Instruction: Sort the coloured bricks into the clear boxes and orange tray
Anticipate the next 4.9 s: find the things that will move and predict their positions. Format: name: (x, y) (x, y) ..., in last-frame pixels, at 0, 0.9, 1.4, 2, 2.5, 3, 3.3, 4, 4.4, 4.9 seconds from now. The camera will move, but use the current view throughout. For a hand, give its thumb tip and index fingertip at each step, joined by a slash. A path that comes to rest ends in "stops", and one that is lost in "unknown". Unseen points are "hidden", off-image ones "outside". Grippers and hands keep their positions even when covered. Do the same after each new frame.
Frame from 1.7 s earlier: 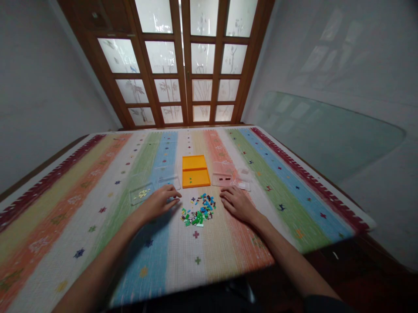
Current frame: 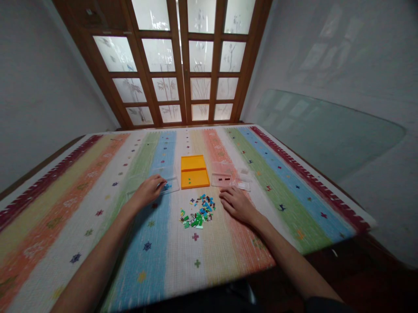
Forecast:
small blue brick: hidden hidden (188, 206) (185, 205) (168, 191) (162, 187) hidden hidden hidden hidden
small blue brick: hidden hidden hidden hidden (192, 200) (192, 200) (192, 200) (191, 199) (170, 181) hidden
left hand: (165, 183)/(167, 186) (185, 217)/(186, 218) (188, 209)/(190, 208) (186, 209)/(189, 209) (176, 193)/(176, 192) (163, 187)/(164, 185) (178, 193)/(180, 193) (190, 201)/(191, 205) (171, 182)/(172, 185) (186, 188)/(189, 188)

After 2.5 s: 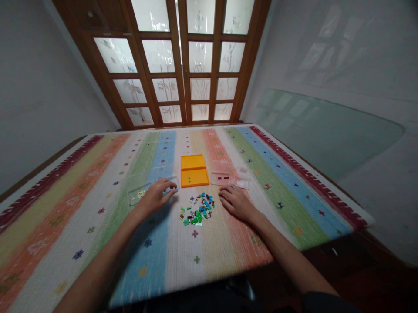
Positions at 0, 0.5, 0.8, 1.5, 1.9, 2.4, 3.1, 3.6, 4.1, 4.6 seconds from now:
small blue brick: (192, 199) (192, 199) (192, 199) (191, 198) (170, 180) hidden hidden hidden hidden hidden
left hand: (176, 191)/(176, 191) (163, 186)/(164, 184) (178, 192)/(179, 192) (190, 199)/(190, 203) (171, 181)/(172, 183) (186, 187)/(188, 187) (200, 197)/(203, 201) (197, 199)/(203, 202) (198, 198)/(201, 199) (195, 196)/(198, 198)

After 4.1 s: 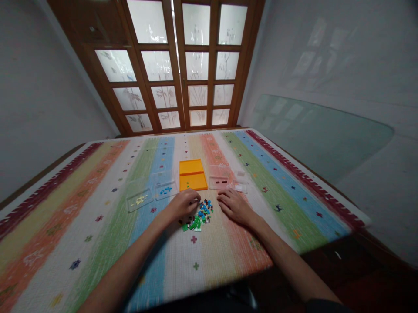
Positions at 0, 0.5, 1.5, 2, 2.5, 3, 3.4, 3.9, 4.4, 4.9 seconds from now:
small blue brick: (197, 201) (195, 200) (168, 187) (162, 188) hidden hidden hidden hidden hidden hidden
small green brick: hidden hidden hidden hidden (187, 215) (187, 215) (184, 216) (183, 214) (182, 186) (191, 182)
left hand: (196, 203)/(200, 204) (194, 201)/(197, 203) (173, 188)/(174, 190) (163, 190)/(166, 186) (172, 206)/(177, 205) (182, 218)/(184, 220) (182, 218)/(184, 221) (182, 214)/(183, 219) (182, 189)/(184, 188) (189, 183)/(193, 182)

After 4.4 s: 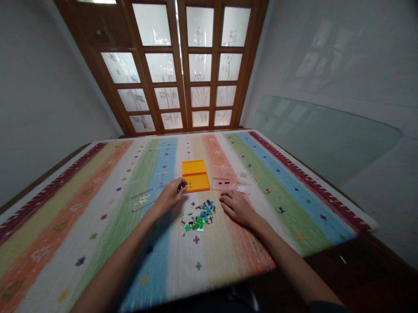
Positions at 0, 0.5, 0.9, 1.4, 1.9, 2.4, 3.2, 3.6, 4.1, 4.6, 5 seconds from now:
small green brick: (185, 186) (193, 182) (196, 186) stops
small green brick: hidden hidden hidden (183, 222) (183, 222) (182, 218) (196, 177) stops
left hand: (185, 189)/(187, 188) (192, 184)/(195, 182) (192, 208)/(194, 210) (183, 211)/(184, 213) (180, 217)/(186, 219) (179, 216)/(182, 221) (194, 179)/(197, 180) (192, 179)/(199, 174) (190, 197)/(195, 198) (181, 224)/(188, 227) (183, 223)/(184, 226)

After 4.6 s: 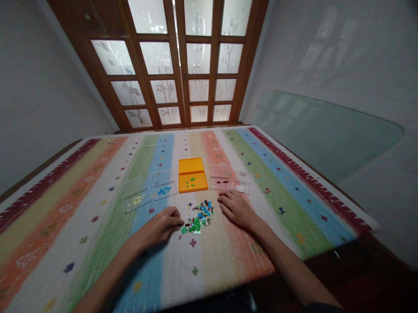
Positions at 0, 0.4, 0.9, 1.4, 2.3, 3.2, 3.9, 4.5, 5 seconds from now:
dark red brick: hidden hidden (210, 203) (207, 203) (219, 182) (224, 182) hidden hidden hidden
dark red brick: hidden hidden hidden hidden hidden hidden (210, 201) (213, 192) (215, 180)
left hand: (177, 226)/(184, 230) (179, 225)/(180, 229) (184, 217)/(187, 219) (172, 209)/(175, 210) (165, 209)/(163, 217) (162, 208)/(168, 206) (161, 210)/(169, 211) (160, 208)/(166, 210) (158, 208)/(165, 212)
right hand: (220, 204)/(217, 204) (221, 204)/(218, 204) (220, 204)/(217, 204) (208, 205)/(204, 203) (217, 184)/(213, 181) (225, 183)/(222, 184) (211, 202)/(207, 202) (214, 193)/(211, 194) (216, 182)/(214, 183)

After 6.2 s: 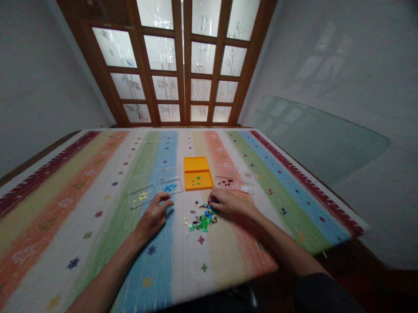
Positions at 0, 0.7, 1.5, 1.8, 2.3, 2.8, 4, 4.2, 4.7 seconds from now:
dark red brick: (210, 203) (223, 179) (221, 178) hidden hidden hidden hidden hidden hidden
left hand: (163, 206)/(173, 206) (174, 206)/(173, 210) (170, 210)/(166, 222) (171, 211)/(166, 222) stops
right hand: (211, 204)/(210, 205) (224, 180)/(224, 182) (222, 180)/(217, 180) (211, 204)/(209, 204) (211, 207)/(210, 210) (210, 208)/(208, 210) (205, 206)/(199, 207) stops

